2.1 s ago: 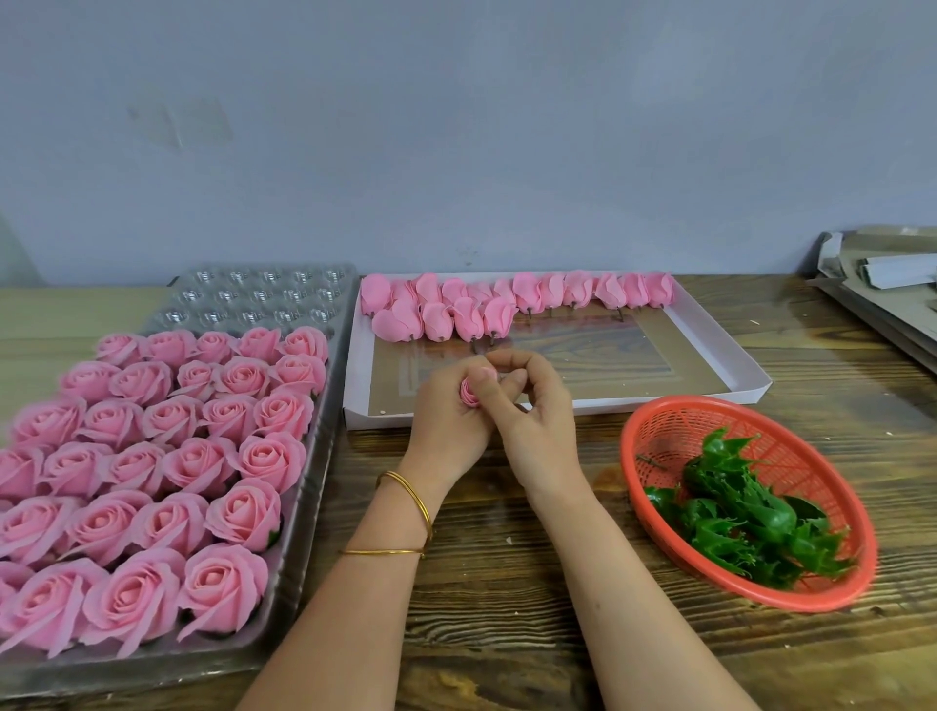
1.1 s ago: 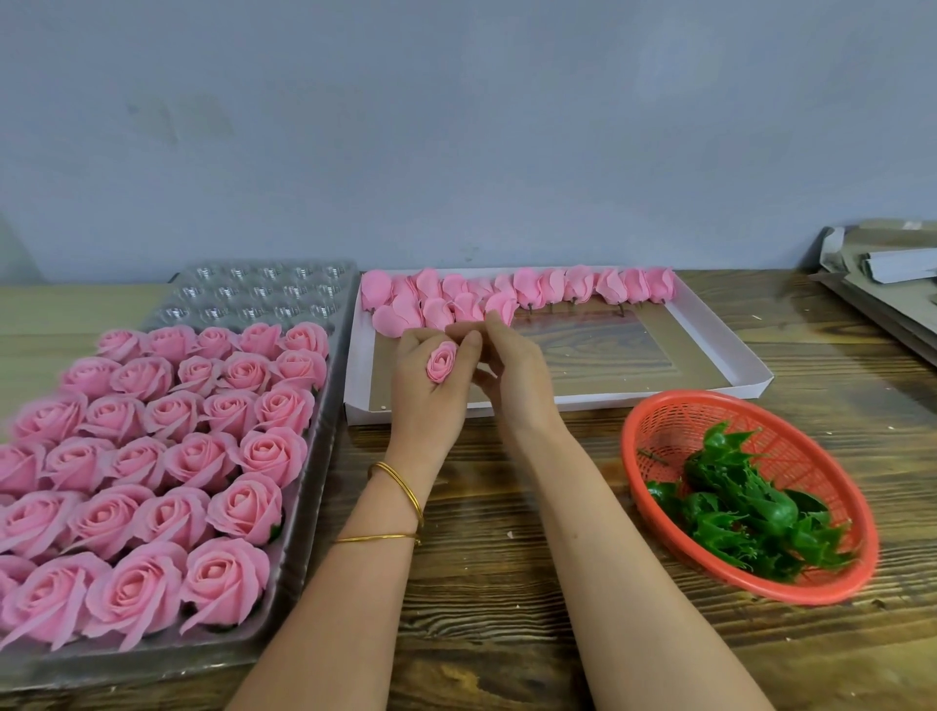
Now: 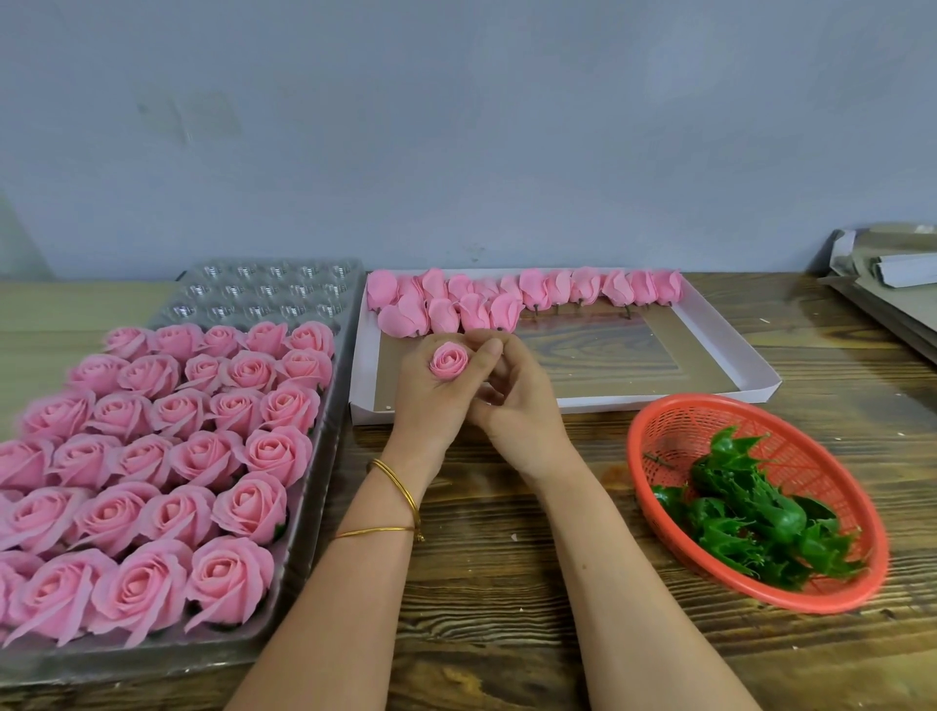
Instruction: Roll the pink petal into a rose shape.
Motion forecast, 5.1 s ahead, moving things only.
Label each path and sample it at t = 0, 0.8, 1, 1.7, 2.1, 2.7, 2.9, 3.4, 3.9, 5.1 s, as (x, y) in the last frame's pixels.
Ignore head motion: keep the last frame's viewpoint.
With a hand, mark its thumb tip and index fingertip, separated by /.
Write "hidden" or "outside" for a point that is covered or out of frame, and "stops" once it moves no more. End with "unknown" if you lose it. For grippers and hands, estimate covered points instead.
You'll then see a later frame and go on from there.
left hand: (494, 349)/(483, 352) (491, 336)/(491, 340) (490, 340)/(486, 353) (472, 330)/(482, 366) (489, 334)/(493, 348) (475, 327)/(484, 365) (481, 328)/(499, 350) (497, 336)/(499, 365) (478, 320)/(490, 372) (490, 339)/(492, 356)

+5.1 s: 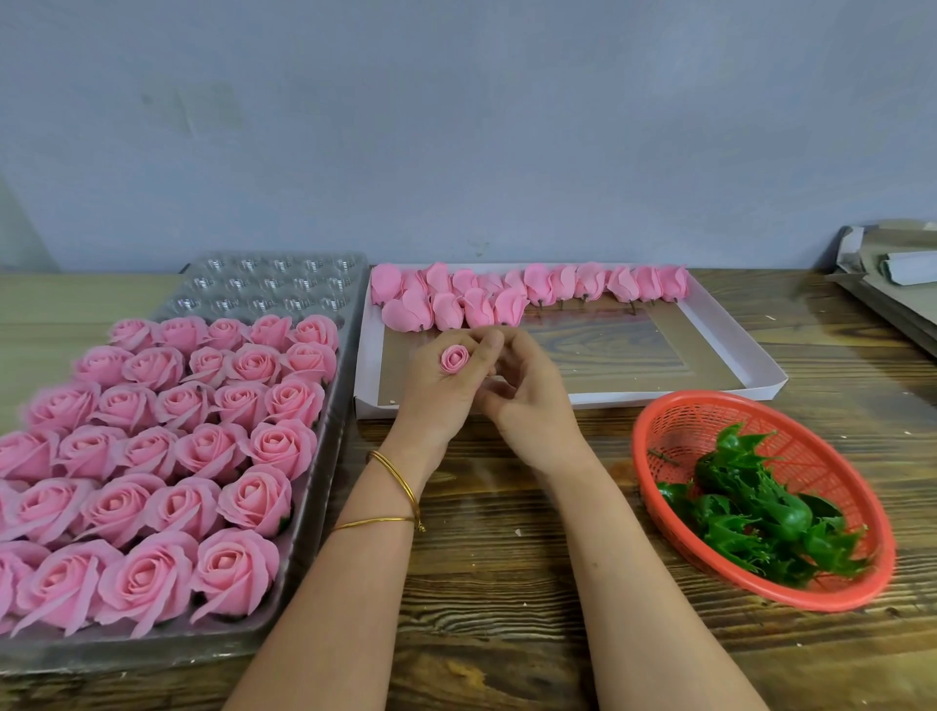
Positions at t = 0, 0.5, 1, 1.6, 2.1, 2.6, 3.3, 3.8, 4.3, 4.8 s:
left hand: (496, 334)/(497, 351) (475, 319)/(486, 334) (449, 305)/(471, 357) (475, 313)/(483, 345) (505, 345)/(506, 338) (496, 333)/(489, 340) (507, 345)/(512, 345) (495, 342)/(496, 364) (496, 319)/(488, 332) (501, 332)/(501, 341)
right hand: (467, 392)/(471, 341) (485, 387)/(476, 338) (445, 394)/(458, 343) (464, 377)/(454, 346) (468, 376)/(449, 337) (487, 365)/(464, 338) (467, 354)/(465, 343) (470, 348)/(462, 352) (452, 391)/(463, 342) (456, 398)/(464, 344)

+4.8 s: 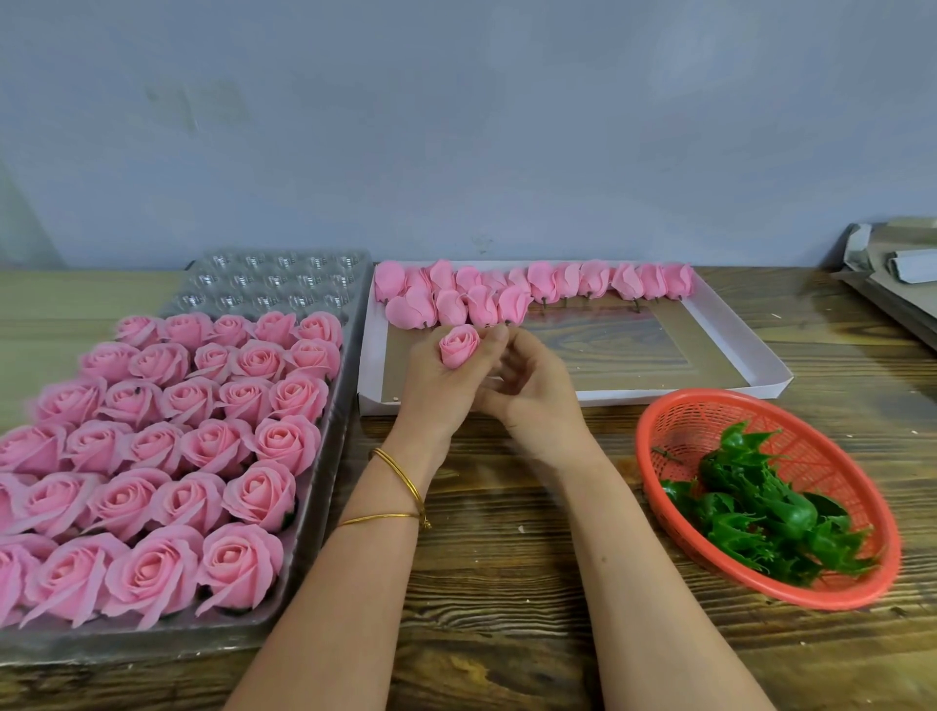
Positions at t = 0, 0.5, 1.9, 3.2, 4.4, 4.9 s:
left hand: (505, 330)/(505, 338) (491, 316)/(505, 337) (493, 321)/(502, 361) (494, 320)/(498, 364) (507, 329)/(504, 367) (486, 311)/(494, 367)

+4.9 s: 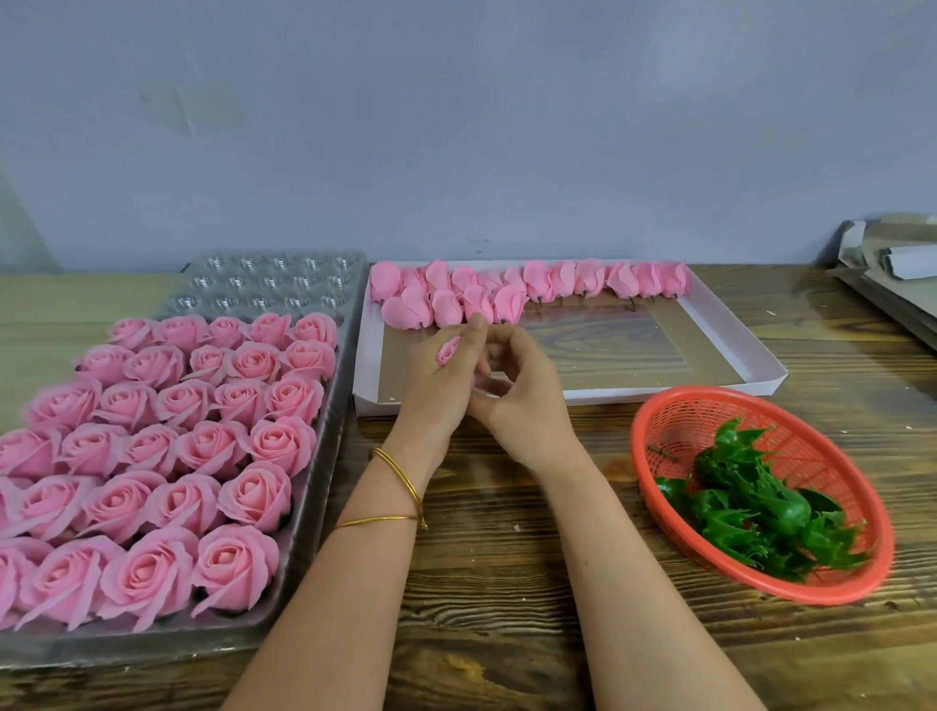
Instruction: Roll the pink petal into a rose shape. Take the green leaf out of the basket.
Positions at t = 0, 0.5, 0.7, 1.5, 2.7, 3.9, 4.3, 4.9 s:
left hand: (481, 311)/(489, 366) (501, 328)/(499, 360) (481, 311)/(489, 369) (490, 322)/(494, 368) (471, 307)/(478, 370) (459, 310)/(477, 362) (454, 308)/(469, 362) (459, 308)/(469, 368)
right hand: (449, 384)/(464, 338) (464, 387)/(466, 332) (462, 384)/(467, 337) (464, 386)/(464, 342) (450, 385)/(466, 334) (589, 319)/(590, 281) (704, 352)/(688, 352) (676, 458)/(677, 450)

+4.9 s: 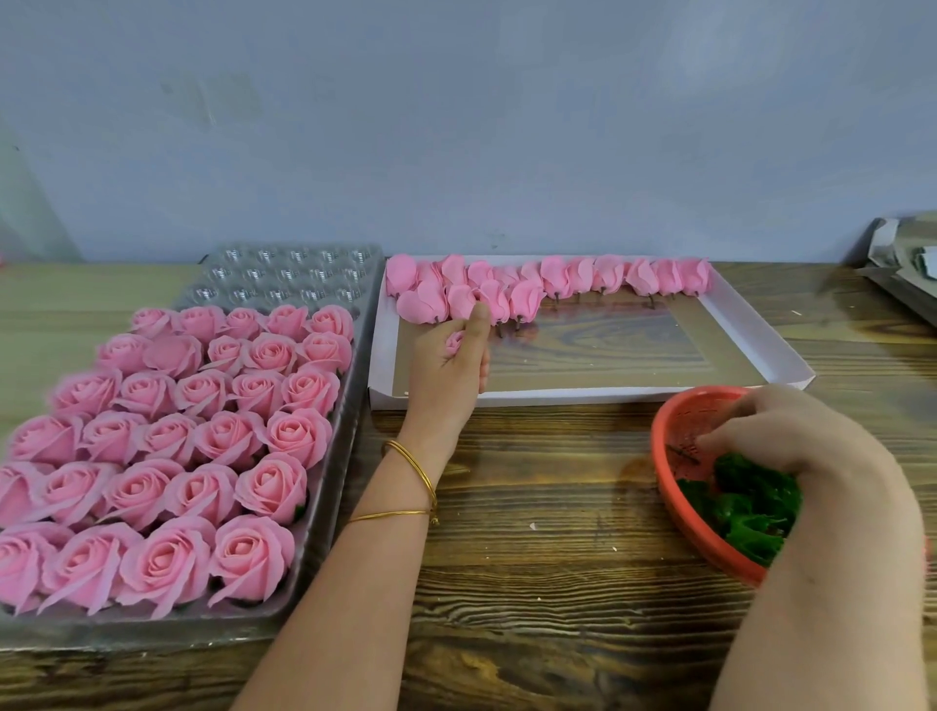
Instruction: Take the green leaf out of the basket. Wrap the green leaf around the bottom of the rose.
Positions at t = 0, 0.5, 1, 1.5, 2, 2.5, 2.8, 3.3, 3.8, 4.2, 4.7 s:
green plastic leaf calyx: hidden hidden hidden hidden hidden (685, 341) (593, 341) (530, 349) (516, 348) (497, 364) (484, 366)
left hand: (477, 302)/(486, 363) (480, 302)/(484, 362) (477, 301)/(483, 364) (478, 301)/(485, 363) (480, 301)/(483, 364) (479, 302)/(484, 363) (479, 304)/(485, 363) (470, 300)/(491, 360) (437, 294)/(463, 344) (422, 295)/(449, 337) (431, 292)/(457, 334)
right hand: (697, 459)/(698, 451) (726, 440)/(704, 437) (744, 392)/(733, 401) (749, 413)/(722, 394) (754, 368)/(750, 377) (677, 297)/(649, 308) (595, 335)/(563, 307) (533, 349)/(527, 324) (520, 359)/(518, 322) (499, 377)/(495, 334) (486, 385)/(486, 339)

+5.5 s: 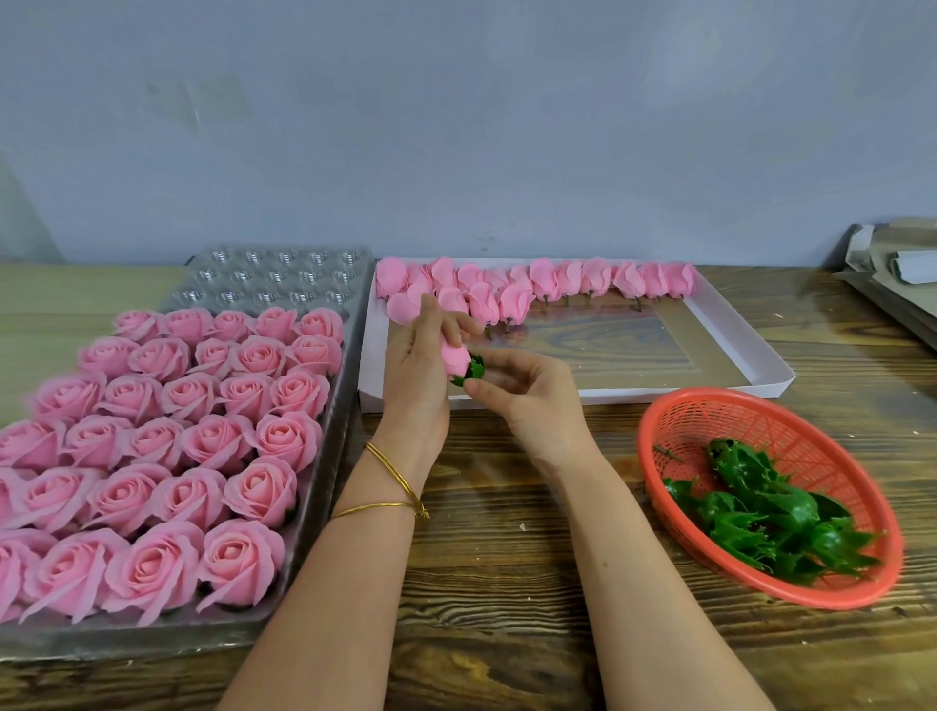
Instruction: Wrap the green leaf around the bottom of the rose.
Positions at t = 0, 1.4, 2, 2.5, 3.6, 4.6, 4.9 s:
right hand: (464, 388)/(462, 351) (474, 370)/(469, 353) (462, 386)/(472, 355) (458, 388)/(469, 358) (466, 382)/(466, 353) (478, 376)/(463, 352) (474, 376)/(468, 354)

